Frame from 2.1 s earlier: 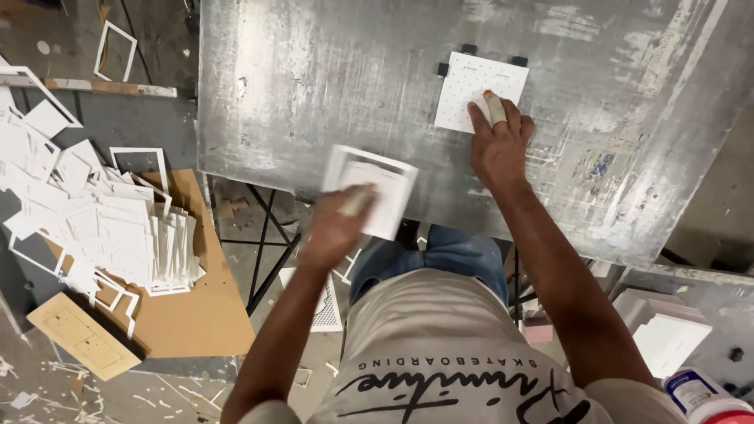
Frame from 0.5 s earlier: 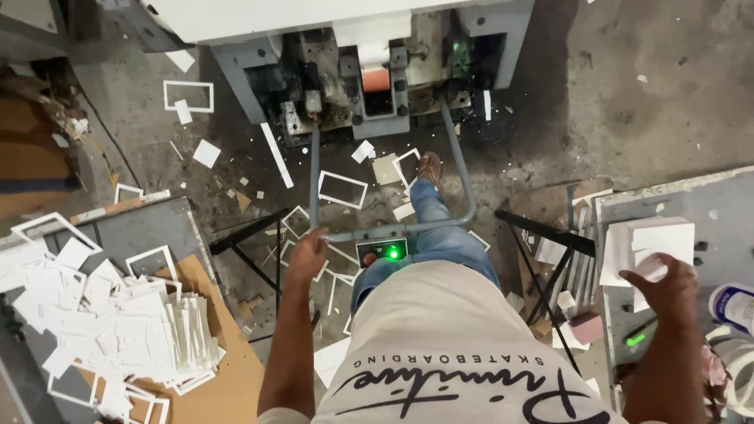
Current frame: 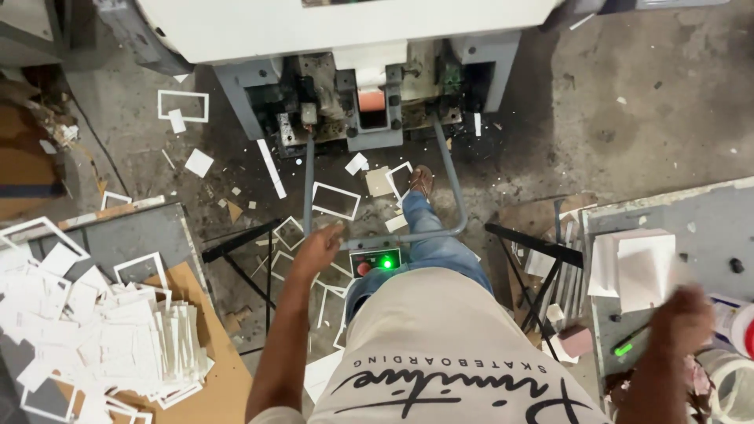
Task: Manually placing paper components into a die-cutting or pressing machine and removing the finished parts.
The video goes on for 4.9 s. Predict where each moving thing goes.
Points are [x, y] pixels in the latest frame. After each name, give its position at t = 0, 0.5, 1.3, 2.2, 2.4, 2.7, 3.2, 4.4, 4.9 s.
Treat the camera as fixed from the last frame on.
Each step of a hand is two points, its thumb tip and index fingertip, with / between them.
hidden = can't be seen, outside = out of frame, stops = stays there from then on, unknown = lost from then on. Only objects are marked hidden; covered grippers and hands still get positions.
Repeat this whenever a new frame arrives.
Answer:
white dotted paper sheet: [646, 272] [668, 121] [376, 105] [379, 50] hidden hidden hidden [385, 135] [319, 214]
white dotted two-card sheet: hidden [645, 264] [645, 264] [645, 264] [645, 264] [645, 264] [644, 267] [446, 106] [384, 119]
left hand: [338, 238]/[341, 224] [425, 67]/[431, 33] [369, 232]/[376, 207] [213, 297]/[177, 290] [269, 271]/[248, 251] [309, 265]/[309, 241] [318, 251]/[320, 231] [431, 188]/[407, 141] [327, 235]/[330, 212]
right hand: [684, 296]/[696, 293] [678, 154]/[667, 151] [394, 139]/[379, 129] [375, 101]/[378, 62] [415, 44]/[423, 19] [558, 180]/[580, 155] [618, 295]/[646, 281] [460, 129]/[453, 113] [394, 139]/[382, 126]

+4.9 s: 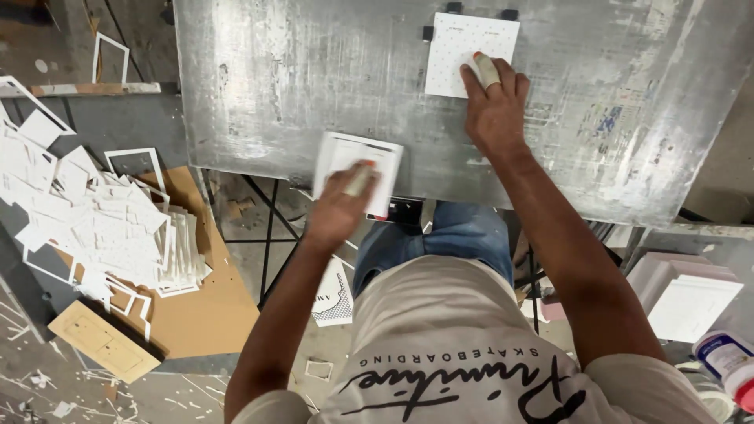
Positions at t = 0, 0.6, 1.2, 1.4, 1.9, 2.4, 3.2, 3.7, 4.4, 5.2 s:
white dotted paper sheet: [357, 174] [145, 229] hidden hidden hidden hidden hidden hidden hidden hidden
white dotted two-card sheet: [471, 57] [476, 65] hidden hidden hidden hidden [474, 64] [458, 120] [426, 176] [464, 114]
white dotted paper sheet: [688, 309] [688, 309] [688, 309] [688, 309] [699, 309] [692, 311] [670, 118] [568, 137] [562, 162] [562, 162]
left hand: [358, 194]/[368, 166] [156, 249]/[120, 235] [302, 221]/[301, 196] [335, 219]/[342, 200] [340, 217]/[348, 200] [386, 204]/[397, 184] [489, 143]/[481, 81] [474, 196]/[459, 137] [424, 208]/[429, 212] [438, 168]/[448, 170]
right hand: [475, 92]/[467, 69] [457, 87]/[483, 35] [667, 241]/[741, 234] [638, 299]/[722, 318] [653, 316]/[684, 320] [703, 344]/[695, 333] [669, 161]/[667, 138] [563, 174]/[562, 151] [433, 206]/[432, 176] [511, 142]/[509, 111]

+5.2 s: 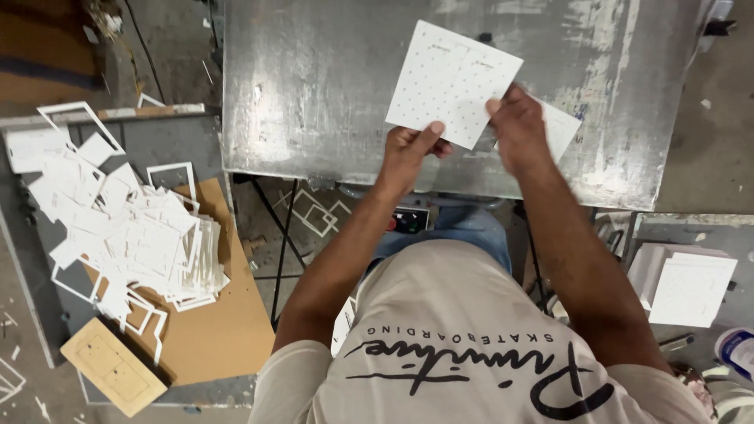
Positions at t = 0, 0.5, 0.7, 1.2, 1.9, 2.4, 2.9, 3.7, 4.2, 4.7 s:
white dotted two-card sheet: [454, 85] [484, 62] [493, 44] outside [516, 1] outside outside [528, 8] [500, 28] [485, 40]
left hand: [436, 125]/[445, 130] [459, 107]/[464, 111] [460, 85]/[464, 85] [471, 46]/[474, 44] [472, 44]/[477, 37] [474, 36]/[479, 35] [475, 40]/[480, 31] [272, 3]/[282, 4] [299, 39]/[306, 21] [298, 48]/[304, 27]
right hand: [492, 99]/[489, 79] [521, 35]/[520, 33] [532, 15]/[534, 20] outside outside outside outside outside outside [526, 10]/[524, 2]

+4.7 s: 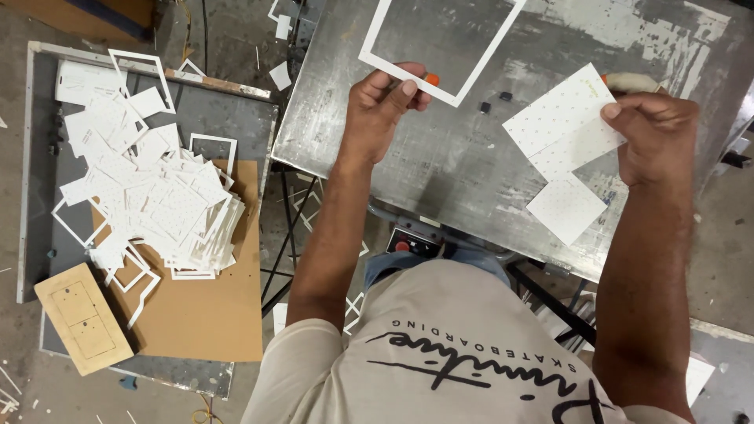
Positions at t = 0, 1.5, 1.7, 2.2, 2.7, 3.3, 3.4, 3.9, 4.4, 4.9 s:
white dotted two-card sheet: [564, 122] [542, 129] [539, 126] [541, 121] [536, 124] [524, 109] [525, 107] [526, 103] [528, 104] [546, 119]
white paper border frame: [442, 26] [206, 101] stops
left hand: [410, 83]/[419, 67] [502, 169]/[505, 166] [502, 168]/[502, 166] [502, 166]/[505, 166] [500, 168]/[503, 168] [493, 153]/[497, 156] [492, 152]/[497, 154] [502, 156]/[509, 154] [505, 158]/[515, 156] [505, 163]/[509, 162]
right hand: [607, 109]/[609, 103] [583, 118]/[584, 116] [582, 117]/[581, 114] [585, 111]/[583, 106] [574, 109]/[575, 110] [634, 114]/[615, 88] [613, 136]/[622, 92] [559, 154]/[574, 119] [561, 157]/[579, 125] [579, 158]/[589, 121]

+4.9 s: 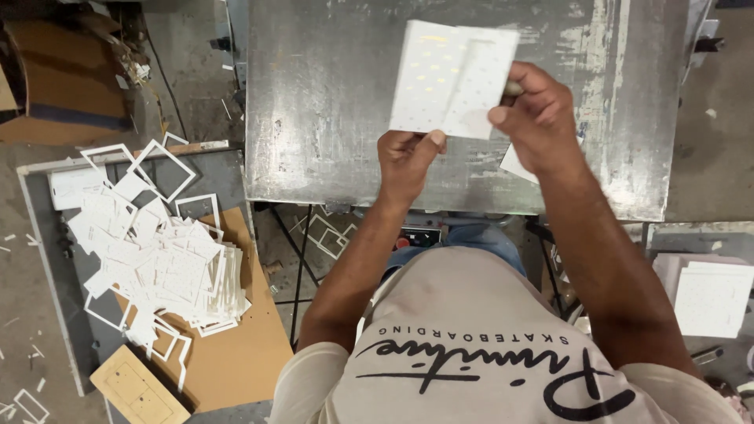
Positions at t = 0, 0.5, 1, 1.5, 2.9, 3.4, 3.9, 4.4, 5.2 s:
white dotted two-card sheet: [451, 80] [477, 103] [481, 112] [480, 111] [472, 100] [471, 97] [472, 106] [469, 105] [445, 111]
left hand: [436, 134]/[440, 132] [448, 148]/[452, 140] [449, 152]/[452, 150] [448, 151]/[450, 150] [435, 135]/[444, 140] [434, 132]/[442, 134] [436, 136]/[439, 143] [435, 138]/[437, 144] [412, 143]/[415, 147]
right hand: [488, 107]/[486, 69] [509, 81]/[507, 70] [517, 89]/[515, 83] [517, 87]/[520, 93] [513, 79]/[516, 86] [509, 78]/[511, 82] [509, 79]/[509, 80] [509, 78]/[510, 86] [500, 84]/[499, 86]

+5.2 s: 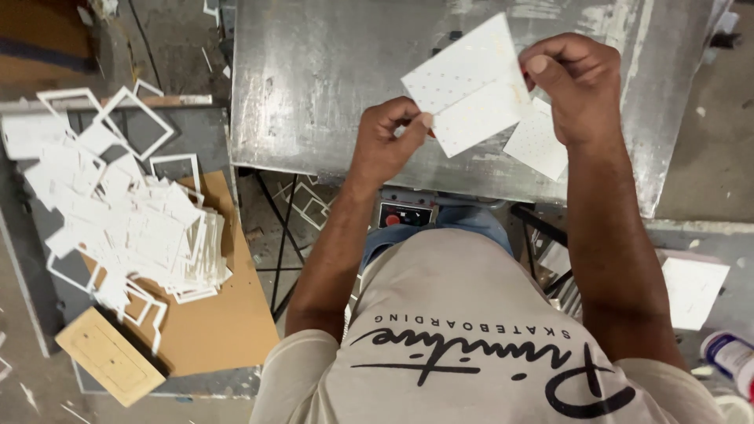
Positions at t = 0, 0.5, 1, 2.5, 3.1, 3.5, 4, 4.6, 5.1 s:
white dotted two-card sheet: [467, 86] [186, 181] hidden hidden hidden hidden hidden hidden hidden
white dotted paper sheet: [540, 139] [540, 139] [556, 138] [477, 96] [469, 82] [469, 80] [465, 80] [464, 77] [471, 33]
left hand: [426, 118]/[428, 123] [204, 200]/[211, 202] [194, 234]/[216, 234] [391, 215]/[394, 211] [401, 219]/[400, 215] [405, 227]/[405, 219] [417, 238]/[411, 225] [411, 236]/[411, 227] [397, 224]/[395, 222]
right hand: [532, 62]/[528, 64] [500, 113]/[495, 110] [566, 147]/[579, 126] [493, 131]/[494, 113] [489, 115]/[490, 97] [490, 112]/[489, 95] [485, 111]/[484, 90] [463, 108]/[471, 64] [483, 33]/[501, 18]

